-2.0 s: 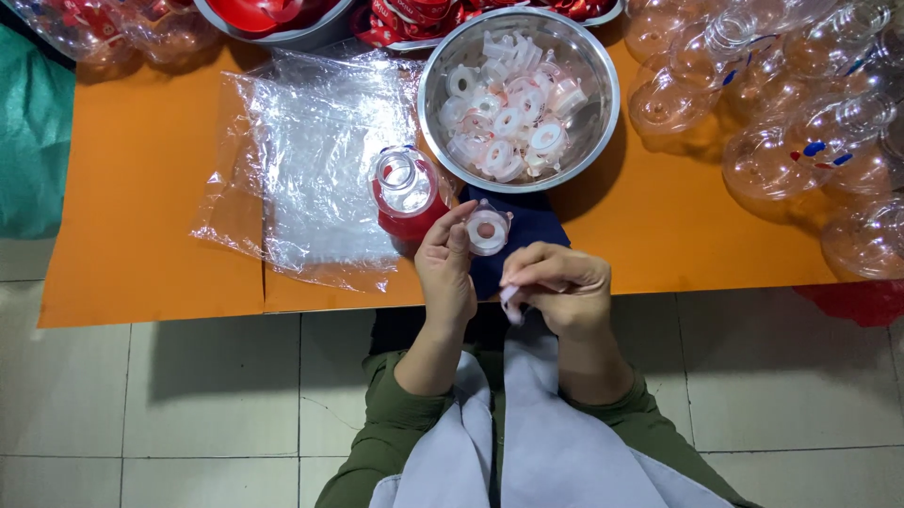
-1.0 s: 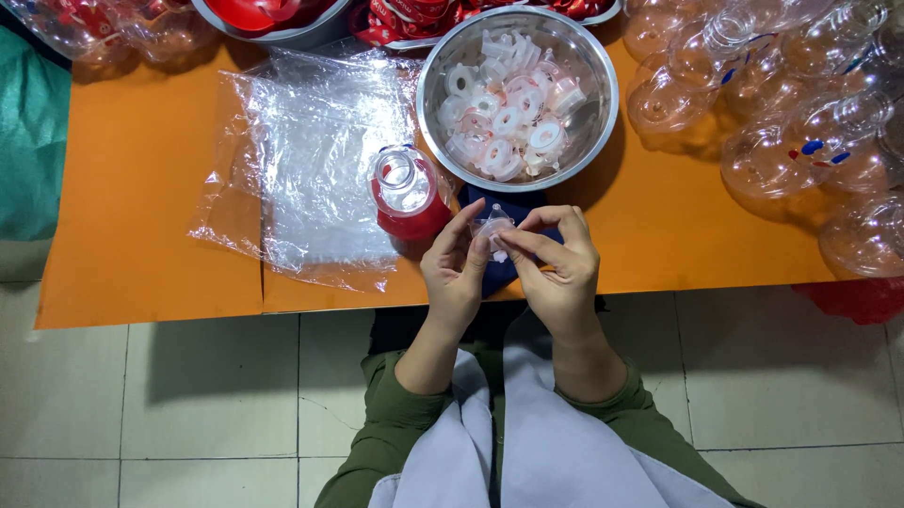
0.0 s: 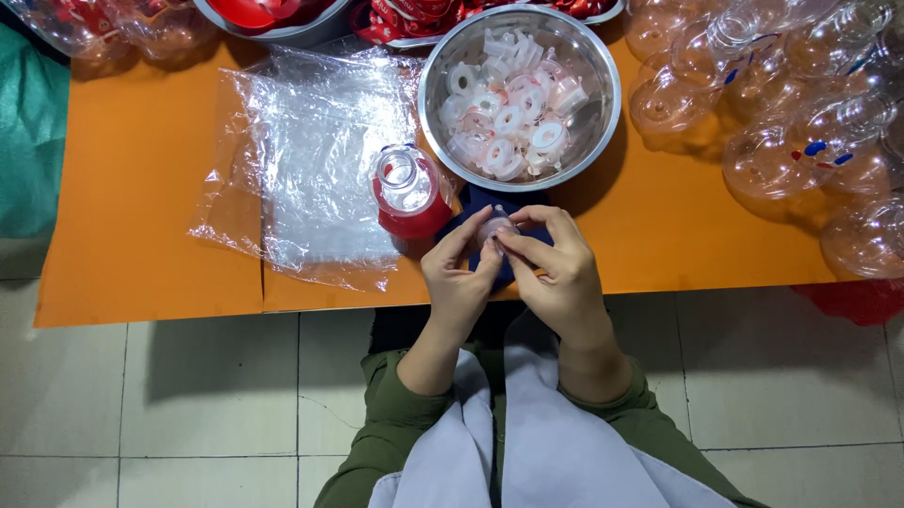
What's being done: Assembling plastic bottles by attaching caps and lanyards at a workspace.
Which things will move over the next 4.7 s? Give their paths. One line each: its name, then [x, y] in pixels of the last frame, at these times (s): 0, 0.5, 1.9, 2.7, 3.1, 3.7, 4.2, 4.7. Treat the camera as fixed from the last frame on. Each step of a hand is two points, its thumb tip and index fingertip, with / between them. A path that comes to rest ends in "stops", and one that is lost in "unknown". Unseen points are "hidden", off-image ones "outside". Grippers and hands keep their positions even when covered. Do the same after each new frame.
left hand: [493, 241]/[489, 207] [498, 243]/[496, 209] [489, 233]/[473, 211] [496, 235]/[487, 212] [490, 228]/[475, 207] [484, 222]/[466, 210] [486, 228]/[468, 202] [495, 236]/[459, 207]
right hand: [504, 236]/[498, 237] [513, 236]/[519, 199] [502, 226]/[503, 229] [507, 230]/[508, 236] [518, 235]/[497, 234] [521, 267]/[487, 235] [502, 238]/[512, 209] [500, 242]/[497, 239]

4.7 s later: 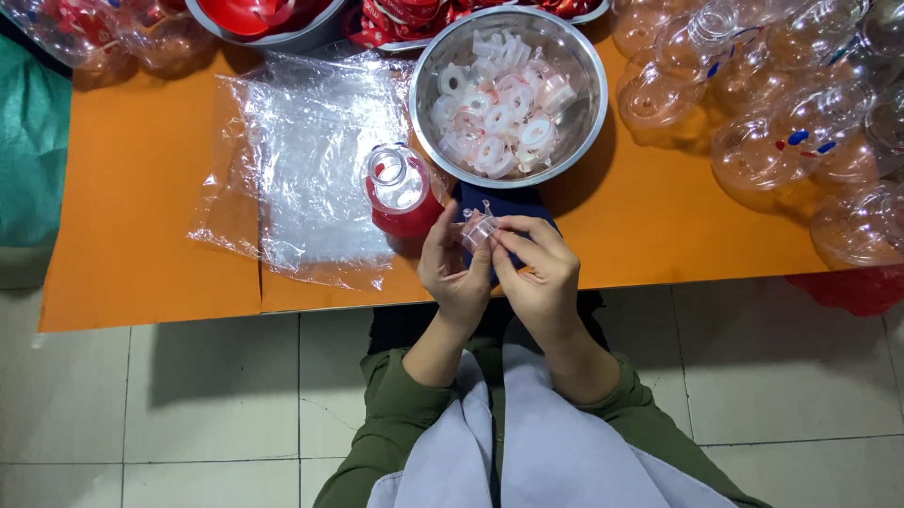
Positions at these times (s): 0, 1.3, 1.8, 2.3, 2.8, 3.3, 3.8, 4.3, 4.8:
clear plastic bottle cap: [477, 230] [499, 217] [498, 218] [501, 213] [502, 222] [494, 225] [506, 234] [521, 210] [483, 216]
white silicone cap insert: [479, 234] [499, 220] [498, 221] [501, 215] [502, 224] [494, 227] [506, 236] [522, 213] [484, 219]
left hand: [486, 231]/[451, 203] [500, 227]/[492, 192] [497, 220]/[492, 187] [501, 217]/[492, 186] [502, 228]/[499, 196] [490, 230]/[494, 203] [503, 241]/[487, 192] [529, 251]/[501, 190] [484, 233]/[467, 188]
right hand: [492, 236]/[488, 234] [502, 223]/[504, 197] [507, 221]/[502, 191] [511, 212]/[510, 188] [501, 224]/[503, 194] [493, 231]/[490, 198] [513, 238]/[503, 219] [519, 209]/[531, 192] [481, 222]/[491, 209]

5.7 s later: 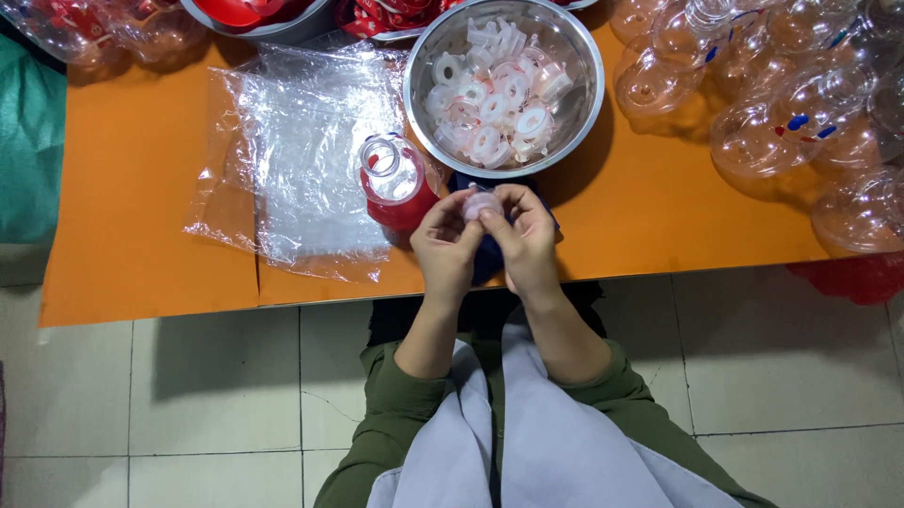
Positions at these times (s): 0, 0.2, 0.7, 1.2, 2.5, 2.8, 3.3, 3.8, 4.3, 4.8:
clear plastic bottle cap: [482, 206] [484, 211] [480, 207] [478, 213] [485, 218] stops
white silicone cap insert: [482, 207] [484, 212] [480, 208] [478, 215] [485, 219] stops
left hand: [481, 217]/[470, 189] [487, 216]/[475, 191] [483, 218]/[471, 190] [477, 219]/[467, 196] [486, 226]/[481, 203] [486, 228]/[482, 205] stops
right hand: [483, 210]/[496, 198] [501, 208]/[527, 193] [491, 205]/[490, 206] [488, 223]/[482, 222] [490, 223]/[490, 200] [495, 229]/[492, 201] [493, 226]/[493, 192] [503, 216]/[495, 188] [496, 222]/[491, 195] [497, 221]/[493, 194]

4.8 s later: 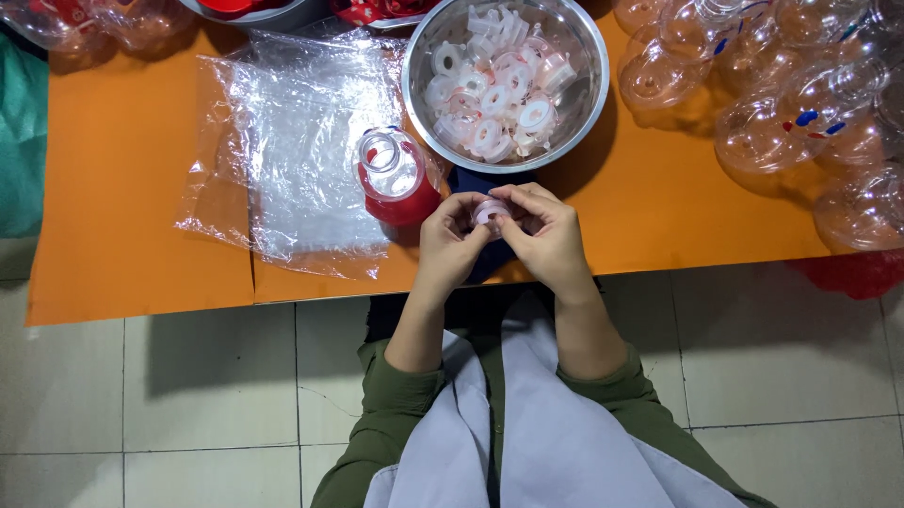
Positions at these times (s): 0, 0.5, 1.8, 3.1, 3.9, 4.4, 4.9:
left hand: [492, 221]/[490, 198] [499, 225]/[491, 182] [498, 227]/[463, 211] [484, 216]/[468, 186] [487, 216]/[474, 191] [491, 222]/[476, 200] [488, 221]/[481, 197]
right hand: [498, 216]/[494, 188] [501, 223]/[501, 192] [482, 230]/[497, 218] [491, 217]/[496, 217] [498, 208]/[500, 210] [499, 214]/[518, 183] [504, 206]/[502, 193]

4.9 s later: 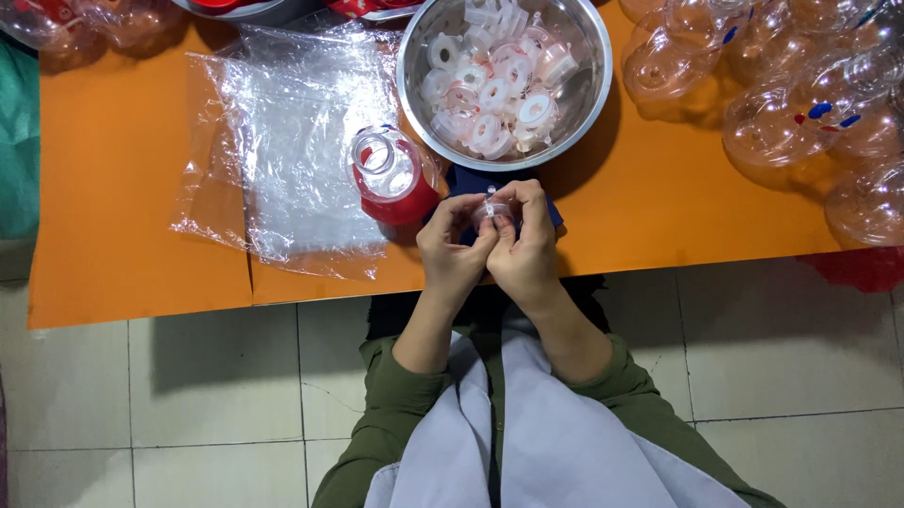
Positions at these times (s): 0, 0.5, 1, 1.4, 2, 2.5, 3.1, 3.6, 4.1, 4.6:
clear plastic bottle cap: [493, 210] [492, 206] [436, 218] [442, 231] [481, 197] [379, 148] stops
white silicone cap insert: [493, 213] [492, 208] [436, 218] [441, 231] [476, 197] [379, 148] stops
left hand: [487, 219]/[479, 195] [488, 213]/[481, 190] [440, 213]/[471, 207] [447, 223]/[474, 216] [370, 215]/[384, 200] [410, 159]/[361, 120] [411, 156]/[371, 123] [414, 152]/[370, 118] [415, 146]/[368, 121] [414, 149]/[359, 124]
right hand: [503, 204]/[500, 191] [499, 204]/[505, 190] [485, 229]/[490, 207] [437, 291]/[455, 208] [461, 218]/[475, 172] [373, 169]/[346, 125] [390, 166]/[353, 150] [377, 170]/[357, 142] [381, 164]/[348, 83] [362, 169]/[371, 101]

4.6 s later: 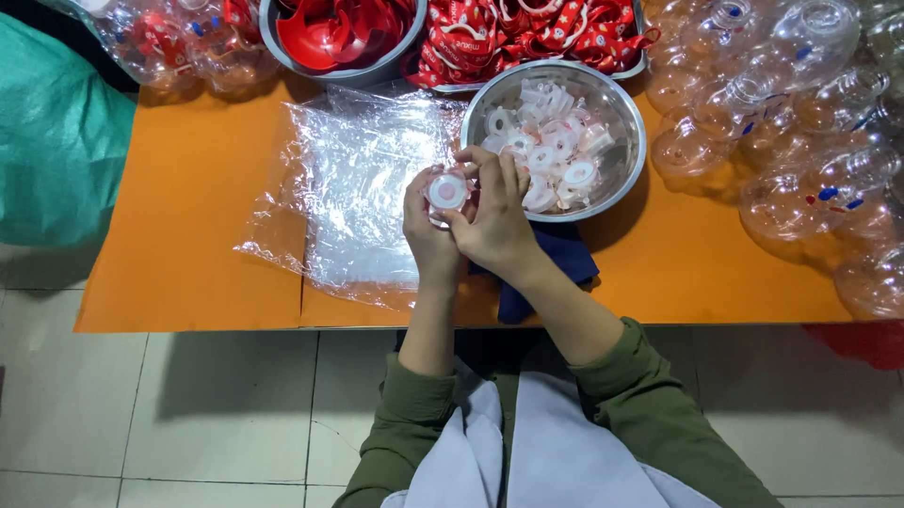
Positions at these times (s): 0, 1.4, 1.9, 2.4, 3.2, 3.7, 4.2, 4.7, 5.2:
clear plastic bottle cap: [448, 192] [424, 174] [447, 175] [455, 183] [447, 185] stops
white silicone cap insert: [448, 192] [424, 172] [448, 174] [456, 182] [447, 184] stops
clear bottle with red cape: [452, 219] [434, 206] [447, 209] [453, 213] [451, 205] stops
navy blue cloth: [552, 260] [552, 260] [552, 260] [549, 260] [596, 241] [619, 232] stops
red printed lanyard: hidden hidden hidden hidden hidden hidden hidden [578, 5] [569, 47]
left hand: [479, 200]/[437, 175] [441, 195]/[413, 151] [449, 194]/[428, 142] [454, 201]/[450, 150] [556, 242]/[558, 219] [550, 91]/[535, 75] [541, 89]/[528, 66] [565, 62]/[528, 38] [575, 53]/[557, 26]
right hand: [435, 212]/[458, 157] [452, 253]/[462, 188] [466, 249]/[475, 192] [500, 274]/[494, 245] [563, 248]/[557, 237] [581, 85]/[578, 74] [522, 55]/[521, 70] outside/[568, 6] [596, 8]/[590, 33]

